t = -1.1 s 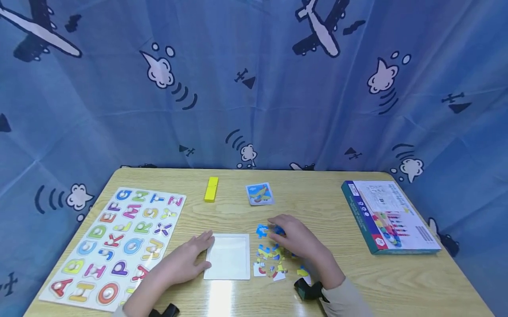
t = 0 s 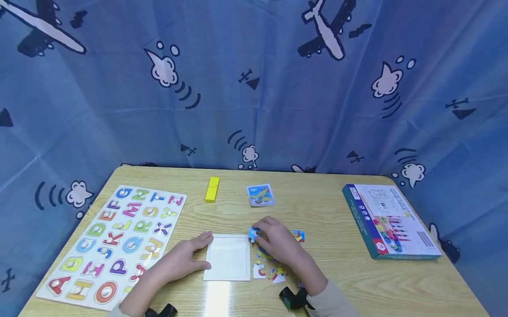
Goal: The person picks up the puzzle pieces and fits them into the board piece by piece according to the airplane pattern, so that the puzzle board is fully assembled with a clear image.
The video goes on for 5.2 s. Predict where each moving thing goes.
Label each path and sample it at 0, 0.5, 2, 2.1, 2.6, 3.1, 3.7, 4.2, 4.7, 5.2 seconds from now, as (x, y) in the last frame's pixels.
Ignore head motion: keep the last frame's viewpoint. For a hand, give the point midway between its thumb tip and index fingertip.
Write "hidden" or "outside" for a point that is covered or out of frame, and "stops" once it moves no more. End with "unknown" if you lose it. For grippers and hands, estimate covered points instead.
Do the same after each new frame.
blue puzzle piece with cloud: (253, 234) (233, 238) (217, 242) stops
blue sky puzzle piece: (282, 232) (282, 232) (282, 232) (282, 232) (281, 232) (281, 232) (281, 232) (276, 231) (257, 239) (232, 243)
right hand: (261, 233) (243, 234) (226, 239) (227, 238) (258, 231) (288, 229) (289, 232) (284, 231) (264, 239) (241, 242)

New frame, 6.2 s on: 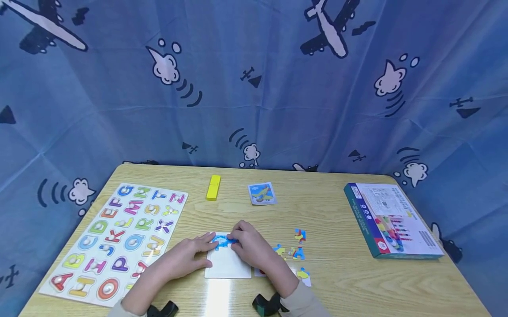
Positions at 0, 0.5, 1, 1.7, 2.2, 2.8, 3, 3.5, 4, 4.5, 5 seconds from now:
puzzle piece with red airplane tail: (300, 234) (300, 234) (300, 234) (300, 234) (300, 234) (300, 234) (300, 234) (302, 230) (284, 234) (259, 239) (243, 242)
right hand: (238, 241) (238, 240) (239, 240) (265, 228) (302, 226) (307, 232) (306, 233) (309, 229) (291, 232) (265, 238) (250, 240)

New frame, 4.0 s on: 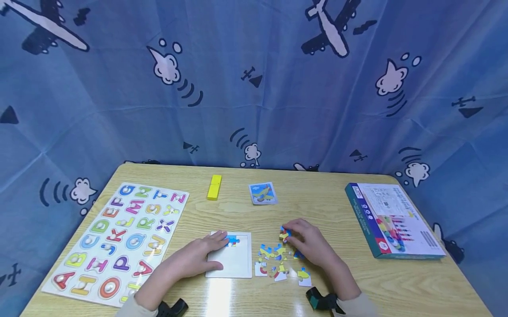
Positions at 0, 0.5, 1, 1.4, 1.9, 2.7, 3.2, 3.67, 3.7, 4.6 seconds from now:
puzzle piece with red airplane tail: (285, 234) (259, 239) (244, 241) stops
right hand: (292, 232) (266, 237) (251, 239) (248, 239) (248, 241) (247, 241) (255, 238) (271, 251) (271, 252) (262, 248)

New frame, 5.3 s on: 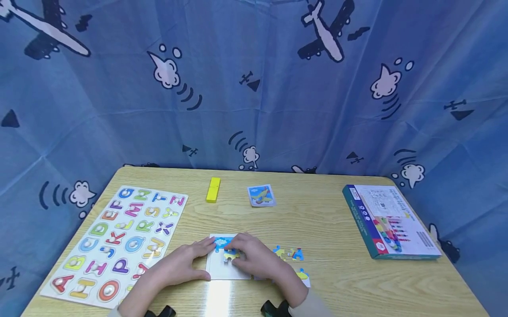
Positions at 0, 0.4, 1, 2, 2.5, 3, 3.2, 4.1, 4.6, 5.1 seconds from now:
puzzle piece with yellow airplane nose: (231, 255) (220, 256) (219, 255) (217, 256) (219, 256) hidden hidden (222, 254) stops
right hand: (237, 253) (226, 255) (227, 253) (227, 253) (229, 253) (233, 253) (243, 250) (285, 252) (286, 252) (281, 251)

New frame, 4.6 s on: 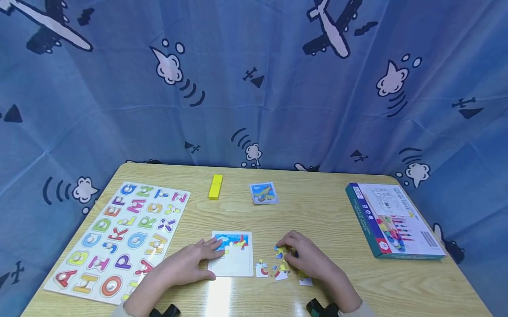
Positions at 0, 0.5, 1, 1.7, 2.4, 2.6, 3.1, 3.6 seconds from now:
puzzle piece with yellow airplane body: (280, 252) (275, 251) (257, 253) (231, 253) stops
right hand: (289, 251) (283, 249) (265, 251) (240, 250) (238, 251) (239, 251) (241, 253) (268, 243)

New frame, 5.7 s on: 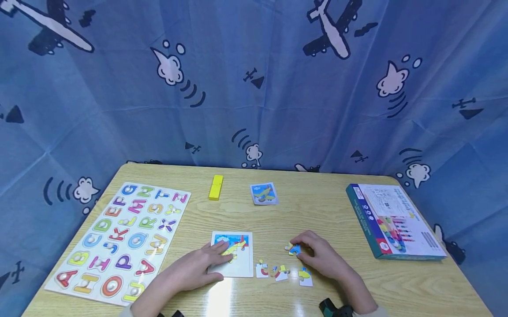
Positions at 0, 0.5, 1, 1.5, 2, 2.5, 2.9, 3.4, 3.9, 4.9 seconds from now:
blue and yellow puzzle piece: (294, 249) (272, 250) (250, 251) (242, 253) (242, 253) (241, 253) (242, 253) (243, 253) (243, 253) hidden
white puzzle piece with red propeller: (263, 269) (263, 269) (263, 269) (263, 269) (263, 269) (263, 269) (263, 269) (263, 269) (262, 269) (236, 267)
right hand: (301, 247) (280, 248) (258, 251) (251, 252) (249, 253) (250, 252) (251, 251) (262, 256) (266, 269) (238, 268)

